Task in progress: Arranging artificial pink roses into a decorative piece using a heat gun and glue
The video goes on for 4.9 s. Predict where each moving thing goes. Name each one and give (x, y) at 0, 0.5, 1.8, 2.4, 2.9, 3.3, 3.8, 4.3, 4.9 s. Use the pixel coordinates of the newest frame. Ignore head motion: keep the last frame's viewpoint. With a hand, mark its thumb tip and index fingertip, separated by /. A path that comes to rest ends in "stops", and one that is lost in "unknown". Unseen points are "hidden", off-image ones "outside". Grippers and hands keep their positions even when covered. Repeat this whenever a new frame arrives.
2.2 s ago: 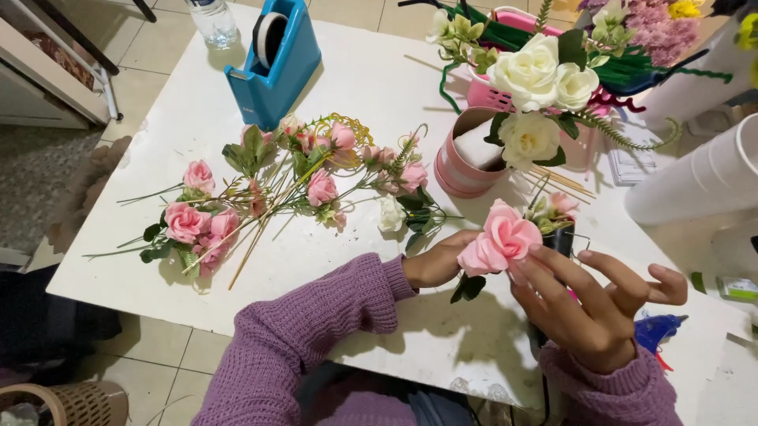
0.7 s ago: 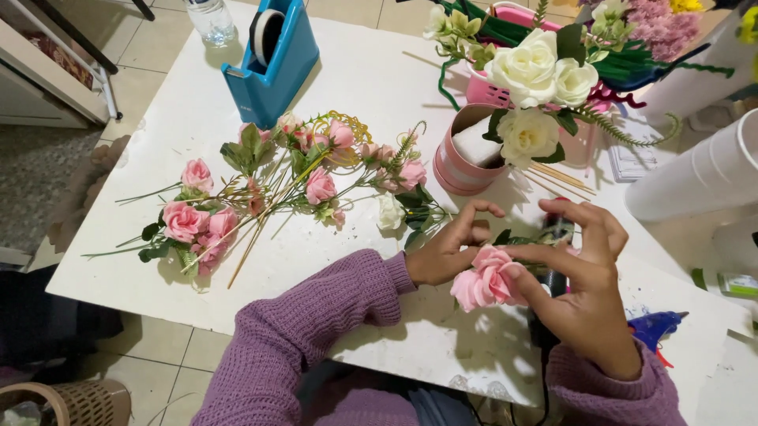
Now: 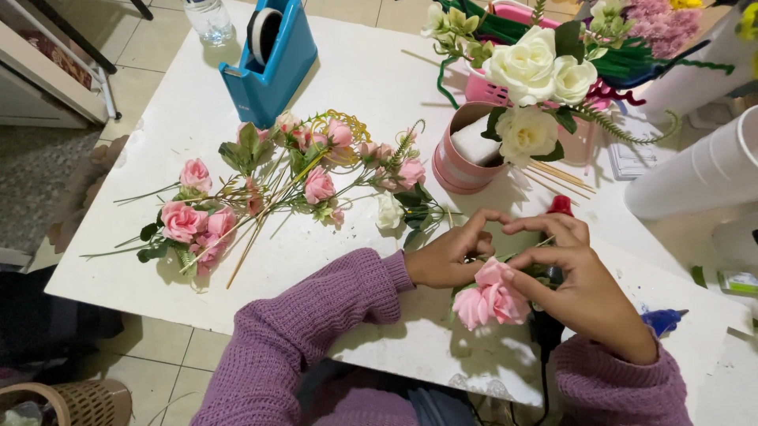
pink artificial rose sprig with leaves and bud: (494, 292) (495, 297) (488, 303) (508, 255) (513, 258) (508, 246) (512, 244) (505, 239) (513, 235)
left hand: (498, 263)/(512, 225) (498, 269)/(512, 225) (495, 283)/(524, 254) (508, 263)/(512, 240) (508, 266)/(506, 267) (501, 248)/(518, 244) (506, 260)/(496, 252) (490, 241)/(493, 227) (507, 253)/(499, 246)
right hand: (504, 276)/(502, 279) (493, 272)/(498, 294) (502, 293)/(498, 289) (526, 249)/(526, 244) (526, 253)/(519, 264) (523, 243)/(513, 242) (529, 241)/(538, 238) (526, 242)/(521, 226) (524, 245)/(528, 237)

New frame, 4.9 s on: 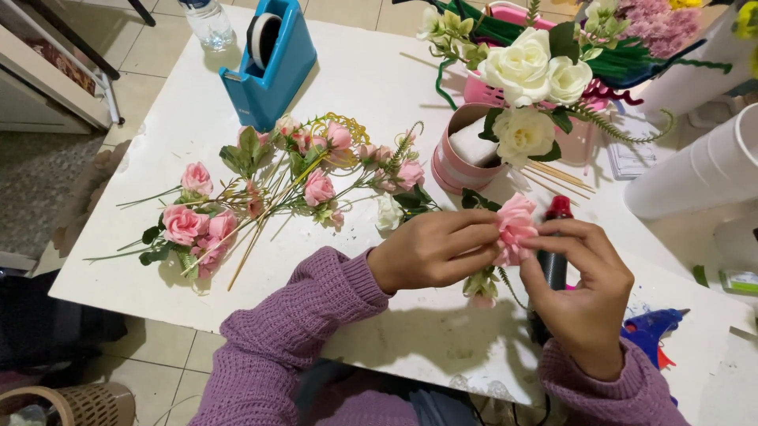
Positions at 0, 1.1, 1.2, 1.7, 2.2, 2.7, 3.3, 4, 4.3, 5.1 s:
pink artificial rose sprig with leaves and bud: (510, 235) (498, 274) (498, 277) (499, 279) (495, 283) (493, 277) (490, 263) stops
left hand: (504, 254)/(496, 247) (490, 255)/(494, 257) (492, 262)/(494, 262) (490, 260)/(494, 264) (489, 259)/(496, 261) (491, 255)/(493, 252) (497, 257)/(476, 254) (495, 269)/(494, 255) stops
right hand: (521, 245)/(525, 237) (519, 301)/(504, 287) (521, 297)/(501, 295) (518, 289)/(514, 284) (518, 296)/(505, 285) (517, 282)/(508, 274) (508, 275)/(496, 273) (499, 281)/(500, 282) (495, 280)/(492, 280) (503, 290)/(495, 283)

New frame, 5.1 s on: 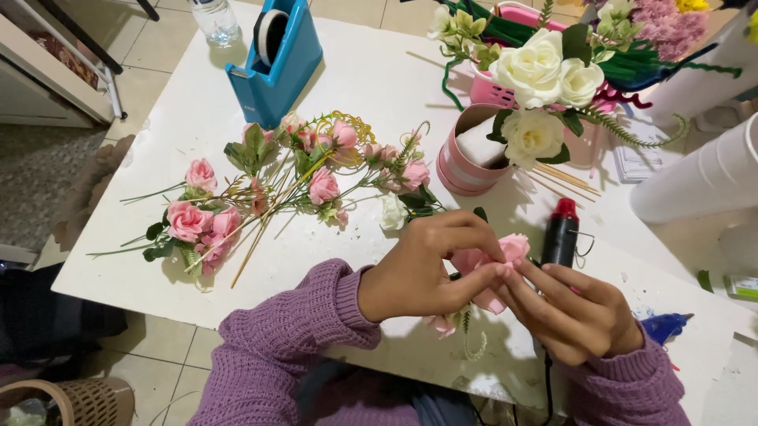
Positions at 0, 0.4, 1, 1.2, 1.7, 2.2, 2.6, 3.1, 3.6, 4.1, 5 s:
pink artificial rose sprig with leaves and bud: (494, 267) (496, 266) (495, 268) (491, 271) (487, 282) (489, 282) (492, 284) (519, 257) (501, 230) (493, 232) (507, 246)
left hand: (504, 268)/(501, 262) (494, 264)/(488, 263) (491, 266)/(482, 263) (492, 265)/(485, 262) (493, 261)/(485, 266) (500, 257)/(487, 225) (497, 252)/(494, 193) (482, 205)/(480, 166) (477, 247)/(476, 253) (487, 248)/(488, 252) (506, 263)/(517, 227)
right hand: (509, 293)/(501, 285) (503, 297)/(497, 287) (504, 302)/(491, 288) (516, 315)/(497, 297) (498, 304)/(486, 293) (506, 282)/(505, 286) (522, 288)/(525, 298) (526, 243)/(551, 264) (563, 248)/(563, 255) (535, 263)/(532, 259) (528, 292)/(551, 265)

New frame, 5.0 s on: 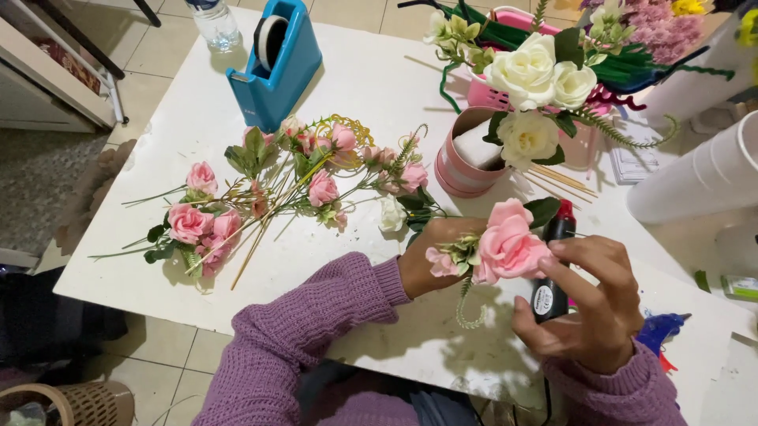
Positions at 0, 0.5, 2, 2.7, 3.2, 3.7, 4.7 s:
pink artificial rose sprig with leaves and bud: (503, 245) (511, 264) (490, 243) (495, 245) (507, 249) (500, 247) (498, 240)
left hand: (503, 262)/(513, 226) (486, 252)/(508, 225) (485, 264)/(494, 249) (489, 261)/(510, 249) (503, 260)/(523, 257) (501, 259)/(522, 248) (489, 241)/(490, 247)
right hand: (524, 290)/(546, 262) (517, 282)/(524, 247) (562, 265)/(566, 254) (505, 263)/(505, 276) (476, 260)/(488, 271) (492, 285)/(519, 278) (521, 286)/(535, 275)

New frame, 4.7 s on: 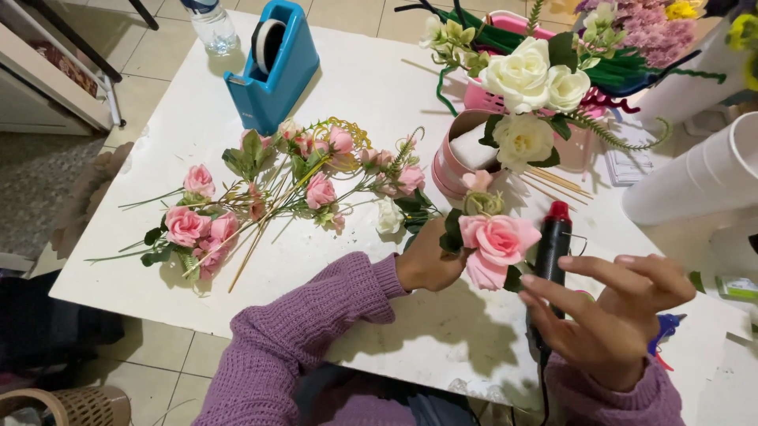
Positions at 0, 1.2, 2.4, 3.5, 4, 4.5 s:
pink artificial rose sprig with leaves and bud: (494, 243) (483, 243) (484, 265) (511, 234) stops
left hand: (485, 243)/(486, 249) (476, 251)/(493, 238) (487, 257)/(491, 260) (484, 262)/(490, 253) stops
right hand: (516, 288)/(530, 277) (502, 289)/(519, 278) (516, 253)/(508, 237) (496, 246)/(512, 252) (502, 240)/(503, 246) (503, 235)/(499, 247)

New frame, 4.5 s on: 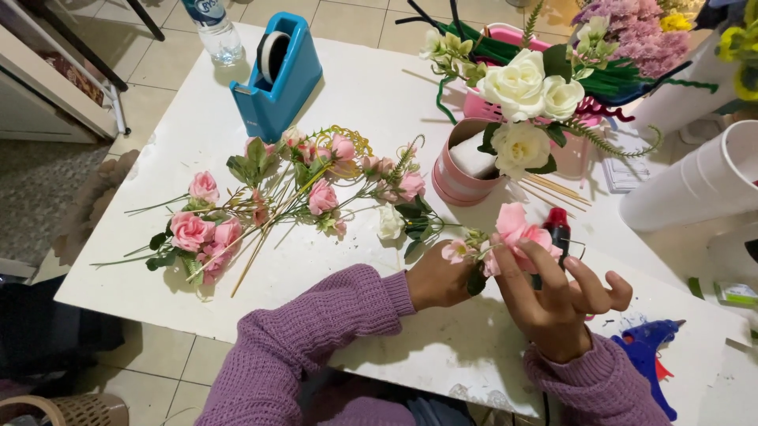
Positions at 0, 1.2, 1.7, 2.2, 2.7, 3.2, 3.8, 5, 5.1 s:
left hand: (483, 271)/(485, 262) (485, 255)/(483, 257) (487, 255)/(483, 267) (486, 251)/(499, 233) (491, 254)/(503, 236) (491, 259)/(500, 246) (490, 239)/(504, 207) (492, 247)/(480, 252) (491, 247)/(485, 249)
right hand: (502, 239)/(498, 251) (523, 273)/(538, 267) (514, 271)/(518, 262) (523, 252)/(530, 268) (536, 290)/(547, 255) (496, 270)/(559, 203) (506, 255)/(516, 213) (529, 252)/(532, 207) (529, 255)/(535, 209)

